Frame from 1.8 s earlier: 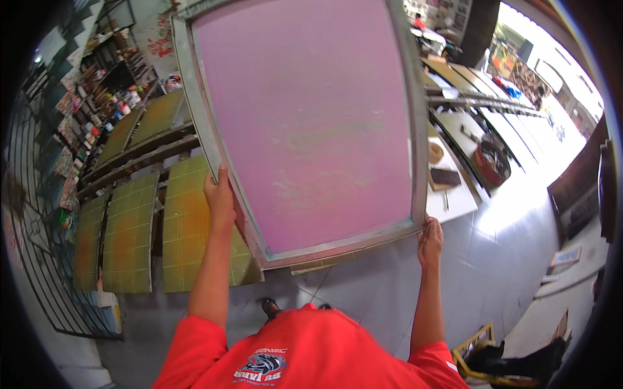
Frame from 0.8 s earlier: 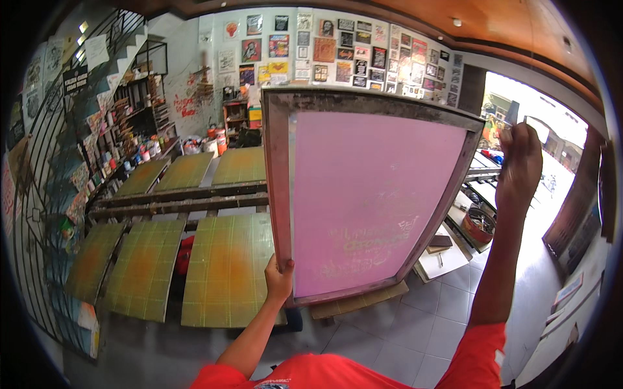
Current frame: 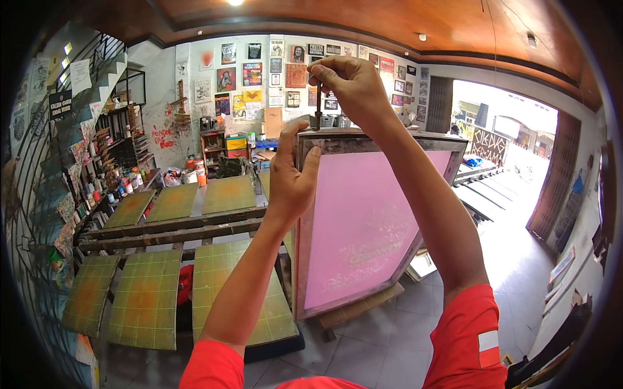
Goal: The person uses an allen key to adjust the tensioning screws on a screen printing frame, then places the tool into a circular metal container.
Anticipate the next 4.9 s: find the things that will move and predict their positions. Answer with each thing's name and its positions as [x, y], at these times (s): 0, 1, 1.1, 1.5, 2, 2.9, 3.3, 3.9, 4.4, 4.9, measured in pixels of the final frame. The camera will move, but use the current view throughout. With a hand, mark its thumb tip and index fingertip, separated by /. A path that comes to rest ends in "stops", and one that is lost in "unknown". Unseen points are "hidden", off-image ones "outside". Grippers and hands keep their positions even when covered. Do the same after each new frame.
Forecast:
pink screen printing frame: [370, 224] [373, 225] [371, 226] [372, 228] [369, 230] [373, 234] [373, 225] [363, 204] [376, 222] [397, 229]
long metal bolt with nut: [318, 100] [313, 108] [309, 108] [315, 104] [318, 100] hidden hidden hidden hidden [435, 213]
left hand: [312, 150]/[305, 124] [317, 151]/[312, 130] [313, 151]/[310, 130] [316, 149]/[311, 129] [316, 149]/[310, 130] [317, 146]/[305, 128] [316, 183]/[307, 180] [354, 124]/[367, 101] [363, 187]/[371, 173] [378, 202]/[388, 187]
right hand: [315, 68]/[310, 70] [297, 79]/[308, 77] [300, 80]/[306, 76] [306, 73]/[324, 77] [316, 72]/[329, 72] [302, 65]/[321, 62] [435, 147]/[441, 110] [470, 301]/[473, 296] [444, 281]/[446, 280] [422, 261]/[427, 260]

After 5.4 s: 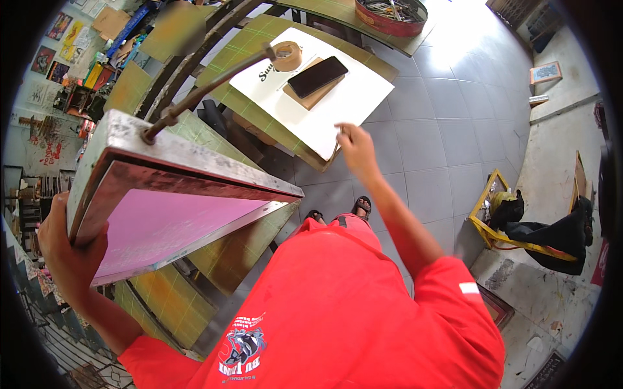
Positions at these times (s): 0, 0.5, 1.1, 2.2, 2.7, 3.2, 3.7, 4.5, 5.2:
pink screen printing frame: [180, 214] [179, 214] [181, 214] [183, 225] [170, 221] [167, 210] [180, 210] [193, 219] [188, 200]
long metal bolt with nut: [206, 89] [199, 76] [239, 60] [274, 98] [296, 104] [307, 103] [266, 125] [164, 249] [154, 188]
long metal bolt: [340, 142] [314, 184] [316, 183] [314, 184] [314, 184] [323, 168] [313, 180] stops
left hand: [90, 227]/[62, 195] [84, 226]/[52, 197] [86, 226]/[53, 197] [88, 245]/[58, 214] [97, 244]/[64, 210] [104, 237]/[70, 214] [103, 229]/[80, 220] [83, 238]/[80, 232] [94, 222]/[77, 196]
right hand: [339, 137]/[336, 129] [324, 176]/[324, 172] [331, 173]/[330, 181] [330, 172]/[338, 184] [330, 173]/[332, 174] [332, 172]/[337, 176] [330, 168]/[336, 167] [393, 10]/[398, 13] outside

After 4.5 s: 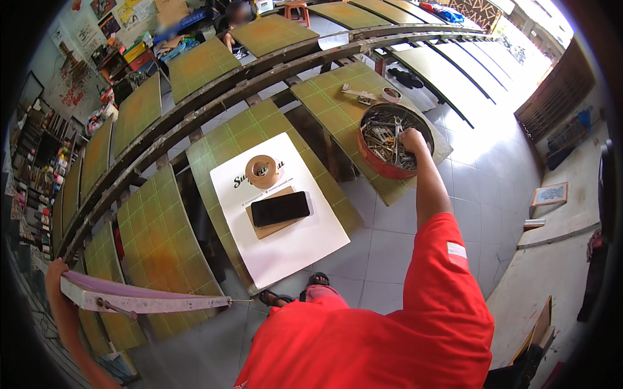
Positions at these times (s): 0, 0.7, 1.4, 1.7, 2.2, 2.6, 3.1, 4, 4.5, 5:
pink screen printing frame: [141, 297] [140, 284] [116, 290] [116, 308] [119, 309] [120, 315] [117, 326] [118, 324] [115, 334] [118, 334]
Y-shaped socket wrench: hidden [426, 118] [307, 273] [296, 294] [294, 289] [289, 293] [288, 295] [294, 286] [290, 292] [295, 285]
long metal bolt with nut: [117, 308] [118, 266] [150, 225] [148, 248] [156, 253] [154, 260] [157, 289] [162, 289] [158, 312] [161, 314]
long metal bolt: [241, 301] [241, 302] [226, 327] [212, 342] [251, 288] [248, 289] [246, 291] [252, 285] stops
left hand: [65, 277]/[63, 272] [73, 269]/[64, 252] [78, 267]/[62, 247] [76, 286]/[60, 268] [78, 294]/[60, 276] [77, 298]/[59, 283] [79, 309]/[60, 293] [79, 309]/[62, 293] [82, 315]/[62, 303] [79, 315]/[62, 304]
right hand: [401, 134]/[405, 138] [427, 130]/[429, 125] [308, 267]/[305, 261] [295, 294]/[295, 292] [290, 289]/[290, 287] [285, 291]/[287, 287] [293, 301]/[291, 284] [289, 287]/[294, 287] [293, 297]/[295, 282] [289, 278]/[296, 285]

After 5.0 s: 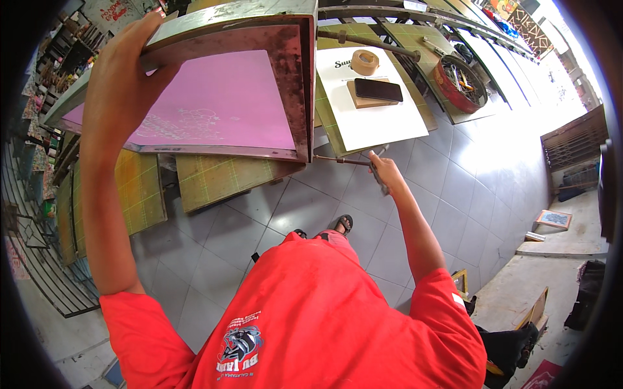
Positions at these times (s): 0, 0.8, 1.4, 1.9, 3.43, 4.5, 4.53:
Y-shaped socket wrench: [372, 165] [371, 167] [371, 165] [369, 166] [375, 161] [363, 187] [363, 187]
long metal bolt with nut: [370, 43] [369, 43] [371, 46] [366, 40] [365, 38] [350, 41] [351, 41]
long metal bolt: [326, 159] [326, 158] [326, 157] [326, 155] [325, 155] [320, 176] [320, 176]
right hand: [370, 155]/[371, 167] [370, 168]/[372, 169] [381, 171]/[377, 164] [380, 151]/[374, 155] [379, 166]/[382, 162] [367, 169]/[366, 169] [367, 172]/[364, 174]

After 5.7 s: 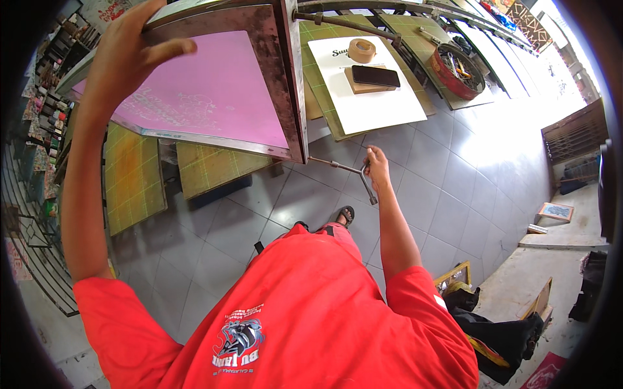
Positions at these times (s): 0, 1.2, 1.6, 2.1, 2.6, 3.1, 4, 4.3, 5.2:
Y-shaped socket wrench: [362, 172] [365, 177] [366, 166] [364, 179] [364, 167] [363, 179] [363, 176] [363, 180] [376, 178]
long metal bolt with nut: [349, 25] [357, 31] [354, 30] [370, 31] [366, 36] [358, 25] [365, 23] [365, 22] [359, 30]
left hand: [182, 35]/[166, 6] [190, 26]/[166, 12] [182, 33]/[160, 10] [193, 34]/[169, 15] [186, 36]/[163, 13] [213, 27]/[158, 21] [198, 20]/[171, 13] [197, 20]/[173, 12] [213, 25]/[174, 16]
right hand: [370, 149]/[366, 149] [364, 164]/[363, 169] [383, 182]/[383, 174] [369, 181]/[363, 180] [384, 143]/[382, 145] [366, 196]/[364, 191] [371, 160]/[369, 158] [367, 188]/[363, 190] [381, 176]/[377, 179]

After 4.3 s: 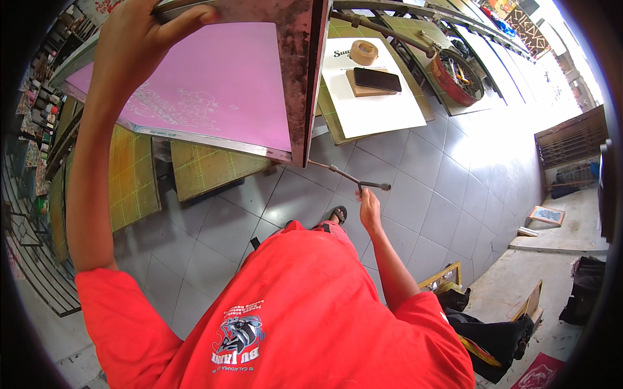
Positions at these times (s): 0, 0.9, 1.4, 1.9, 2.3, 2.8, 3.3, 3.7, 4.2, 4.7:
pink screen printing frame: [200, 83] [194, 86] [173, 91] [166, 91] [168, 91] [161, 92] [168, 94] [167, 99] [164, 109] [159, 96]
Y-shaped socket wrench: [360, 183] [373, 182] [476, 115] [484, 117] [488, 107] [477, 97] [481, 120] [469, 110] [481, 106] [479, 100]
long metal bolt with nut: [385, 31] [380, 39] [373, 41] [373, 48] [370, 44] [365, 43] [368, 38] [358, 36] [365, 35] [380, 42]
long metal bolt: [319, 163] [328, 172] [326, 177] [325, 181] [324, 181] [325, 181] [326, 187] [336, 190] [329, 195] [313, 200]
left hand: [205, 14]/[176, 4] [223, 21]/[178, 8] [221, 27]/[167, 15] [223, 29]/[171, 15] [219, 30]/[170, 16] [220, 30]/[174, 14] [222, 26]/[170, 15] [217, 26]/[166, 20] [214, 21]/[168, 16] [228, 25]/[178, 15]
right hand: [364, 191]/[360, 193] [379, 180]/[375, 183] [461, 112]/[475, 109] [467, 112]/[483, 112] [468, 101]/[473, 87] [495, 106]/[486, 78] [465, 116]/[461, 121] [468, 108]/[464, 96] [486, 124]/[489, 92] [492, 79]/[472, 91]

